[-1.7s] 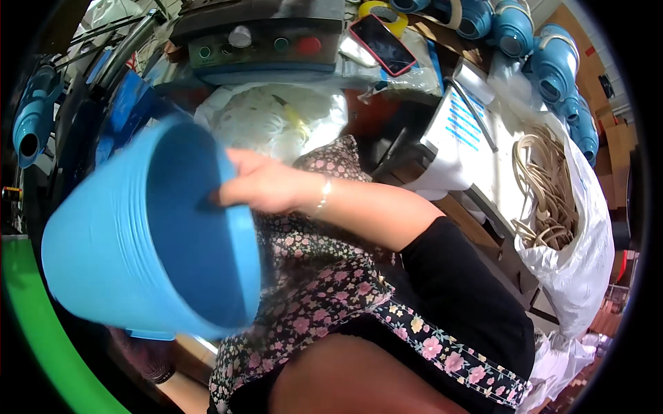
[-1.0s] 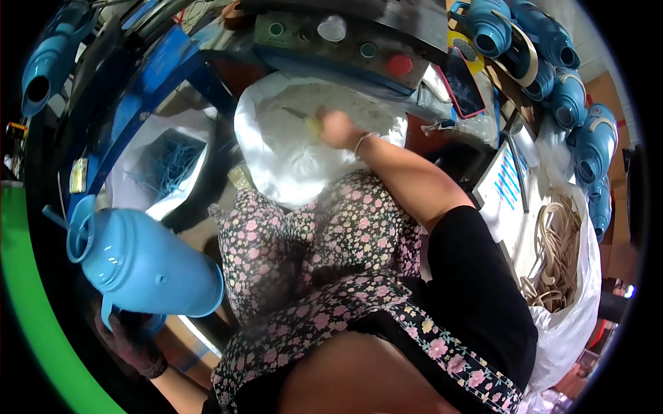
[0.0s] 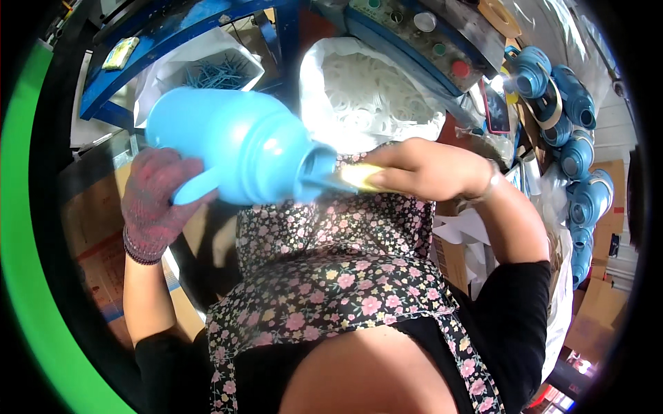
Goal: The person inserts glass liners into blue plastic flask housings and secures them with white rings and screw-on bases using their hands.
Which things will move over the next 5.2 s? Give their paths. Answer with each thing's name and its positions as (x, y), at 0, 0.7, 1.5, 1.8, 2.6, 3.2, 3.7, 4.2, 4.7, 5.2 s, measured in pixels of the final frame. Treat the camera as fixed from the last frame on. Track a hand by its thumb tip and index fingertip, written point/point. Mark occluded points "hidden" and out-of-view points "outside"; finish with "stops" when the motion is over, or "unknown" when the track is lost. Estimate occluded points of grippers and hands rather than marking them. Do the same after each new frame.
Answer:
blue plastic flask housing: (233, 145) (202, 72) (210, 94) (230, 99) (186, 72) (436, 189) (491, 271) (514, 298) (473, 296) (488, 340)
yellow-handled knife: (352, 177) (369, 75) (351, 102) (323, 142) (358, 99) stops
white sealing ring: hidden hidden hidden hidden hidden (487, 72) (516, 224) (488, 284) hidden hidden
left hand: (205, 193)/(204, 173) (165, 123)/(152, 101) (186, 147)/(179, 122) (197, 160)/(200, 134) (151, 132)/(132, 115) (296, 256)/(278, 198) (407, 300)/(499, 238) (451, 296)/(496, 268) (434, 301)/(475, 287) (446, 356)/(465, 323)
right hand: (374, 180)/(362, 174) (385, 90)/(384, 71) (364, 119)/(366, 101) (342, 152)/(340, 146) (353, 132)/(346, 127) (501, 113)/(492, 97) (540, 261)/(529, 255) (508, 300)/(516, 296) (489, 309)/(491, 299) (495, 311)/(508, 294)

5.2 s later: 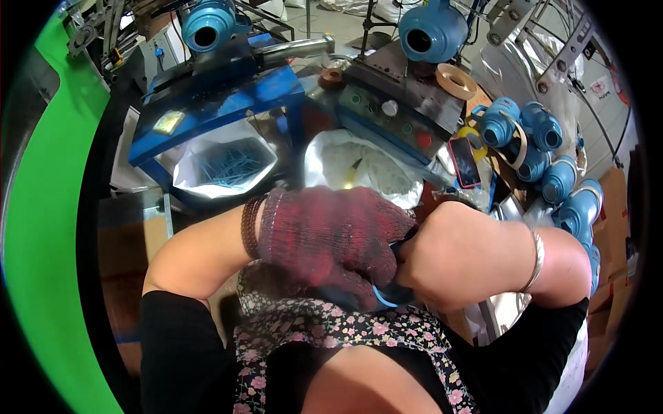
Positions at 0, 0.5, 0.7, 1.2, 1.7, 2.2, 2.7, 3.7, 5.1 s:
blue plastic flask housing: (392, 279) (351, 126) (341, 119) (190, 33) (193, 42) (193, 38) stops
blue plastic flask housing: (211, 23) (204, 17) (194, 31) (175, 236) (147, 220) (177, 141) (212, 155) (475, 180) (437, 34)
blue plastic flask housing: (432, 31) (432, 31) (432, 31) (432, 31) (432, 31) (432, 31) (432, 31) (432, 31) (278, 220)
left hand: (367, 296)/(377, 273) (227, 51)/(211, 30) (217, 68)/(197, 49) (136, 267)/(130, 256) (124, 281)/(114, 275) (135, 214)/(128, 202) (144, 216)/(141, 202) (383, 170)/(408, 146) (179, 209)/(187, 190)
right hand: (424, 288)/(432, 274) (464, 175)/(467, 152) (428, 169)/(417, 159) (209, 38)/(225, 48) (211, 34)/(213, 47) (334, 45)/(306, 46) (414, 79)/(379, 66) (500, 277)/(556, 204) (438, 47)/(414, 42)

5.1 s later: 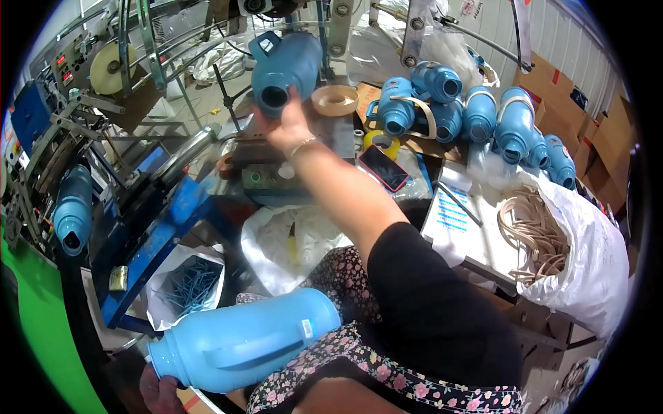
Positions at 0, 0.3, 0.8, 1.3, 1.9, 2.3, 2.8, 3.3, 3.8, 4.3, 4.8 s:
blue plastic flask housing: (247, 339) (254, 335) (309, 325) (321, 304) (287, 314) (278, 315) (341, 291) (317, 283) (417, 206) (571, 168) (559, 153)
beige curved carry handle: hidden hidden (496, 205) (475, 159) (236, 149) (217, 187) (265, 171) (260, 150) (381, 156) (590, 146) (556, 130)
left hand: (167, 370)/(163, 351) (128, 349)/(124, 340) (204, 343)/(192, 332) (287, 265)/(272, 243) (177, 327)/(197, 264) (208, 288)/(227, 272) (246, 275)/(249, 259) (267, 274)/(251, 253) (246, 256)/(250, 237) (241, 217)/(242, 209) (237, 291)/(235, 284)
right hand: (294, 84)/(271, 93) (308, 161)/(297, 167) (505, 227)/(506, 224) (492, 208)/(491, 206) (295, 209)/(284, 197) (260, 229)/(248, 213) (323, 238)/(315, 230) (337, 207)/(323, 190) (523, 199)/(526, 172) (583, 218)/(577, 215) (548, 149)/(549, 146)

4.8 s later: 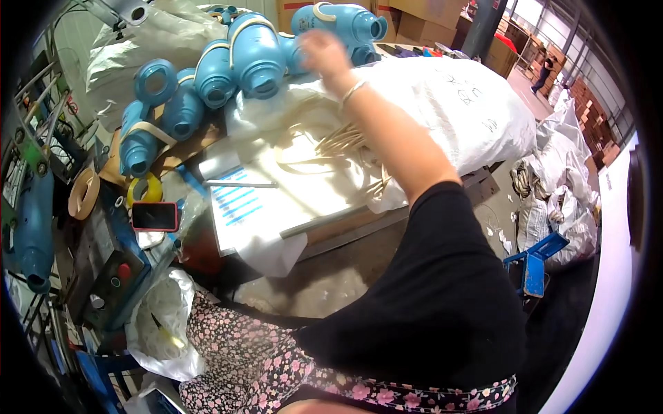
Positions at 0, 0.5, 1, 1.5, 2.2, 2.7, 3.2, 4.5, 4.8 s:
blue plastic flask housing: hidden outside outside outside (167, 410) outside outside outside outside
yellow-handled knife: (167, 332) (167, 332) (167, 332) (167, 332) (167, 332) hidden hidden (162, 323) (134, 356)
small blue and white sticker: hidden hidden hidden hidden (248, 216) (178, 320) (162, 375) hidden hidden
left hand: (168, 408)/(163, 402) outside outside outside outside (232, 413)/(204, 392) outside/(212, 401) unknown
right hand: (300, 48)/(305, 43) (217, 317)/(208, 305) (219, 309)/(201, 296) (228, 321)/(217, 309) (251, 224)/(246, 214) (182, 316)/(182, 314) (166, 382)/(166, 367) (169, 325)/(164, 315) (144, 356)/(134, 355)

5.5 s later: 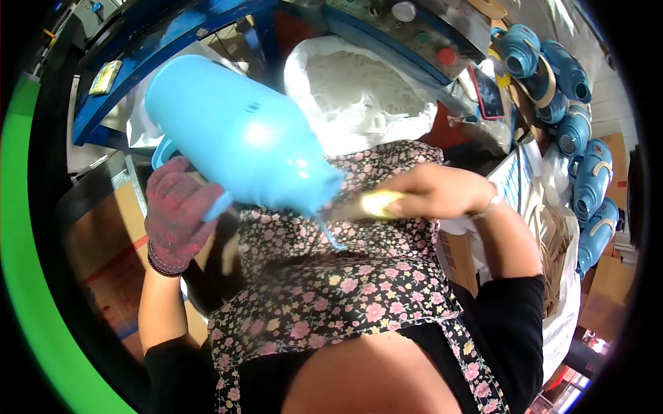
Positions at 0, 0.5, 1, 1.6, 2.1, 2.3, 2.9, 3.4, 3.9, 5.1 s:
blue plastic flask housing: outside outside outside outside outside outside outside outside outside (180, 254)
blue plastic flask housing: (238, 135) (209, 96) (154, 105) (360, 224) (493, 289) (493, 282) (504, 316) (492, 245) outside hidden
yellow-handled knife: (368, 204) (310, 103) (378, 103) (387, 114) stops
white sealing ring: hidden hidden hidden (427, 61) (493, 270) (489, 245) hidden hidden hidden hidden
left hand: (213, 195)/(210, 172) (168, 142)/(157, 118) (130, 163)/(118, 153) (267, 246)/(256, 209) (419, 302)/(482, 255) (429, 289)/(463, 248) (457, 319)/(475, 286) (294, 13)/outside (111, 62)/(92, 46) (109, 230)/(87, 186)
right hand: (393, 201)/(374, 180) (350, 106)/(335, 90) (364, 128)/(361, 119) (440, 108)/(435, 93) (524, 283)/(517, 265) (508, 278)/(519, 273) (488, 304)/(485, 294) (571, 196)/(570, 174) (486, 79)/(456, 49) (142, 257)/(27, 216)

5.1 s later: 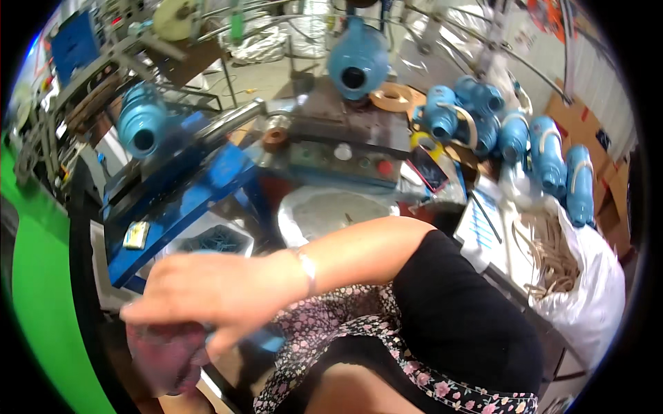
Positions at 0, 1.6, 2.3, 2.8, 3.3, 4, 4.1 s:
blue plastic flask housing: (243, 333) (363, 56) (383, 65) (383, 65) hidden hidden hidden
blue plastic flask housing: (357, 60) (294, 314) (322, 287) (433, 272) (413, 279) (387, 288) (386, 288)
beige curved carry handle: hidden hidden (516, 222) (462, 134) (357, 176) (330, 176) (329, 176)
left hand: (183, 332)/(164, 303) (210, 380)/(205, 369) (218, 275)/(211, 255) (381, 308)/(383, 281) (385, 321)/(375, 302) (320, 252)/(320, 230) (321, 254)/(319, 231)
right hand: (215, 342)/(138, 302) (359, 73)/(341, 77) (517, 237)/(520, 232) (471, 185)/(466, 189) (371, 219)/(366, 219) (387, 218)/(374, 212) (387, 217)/(374, 210)

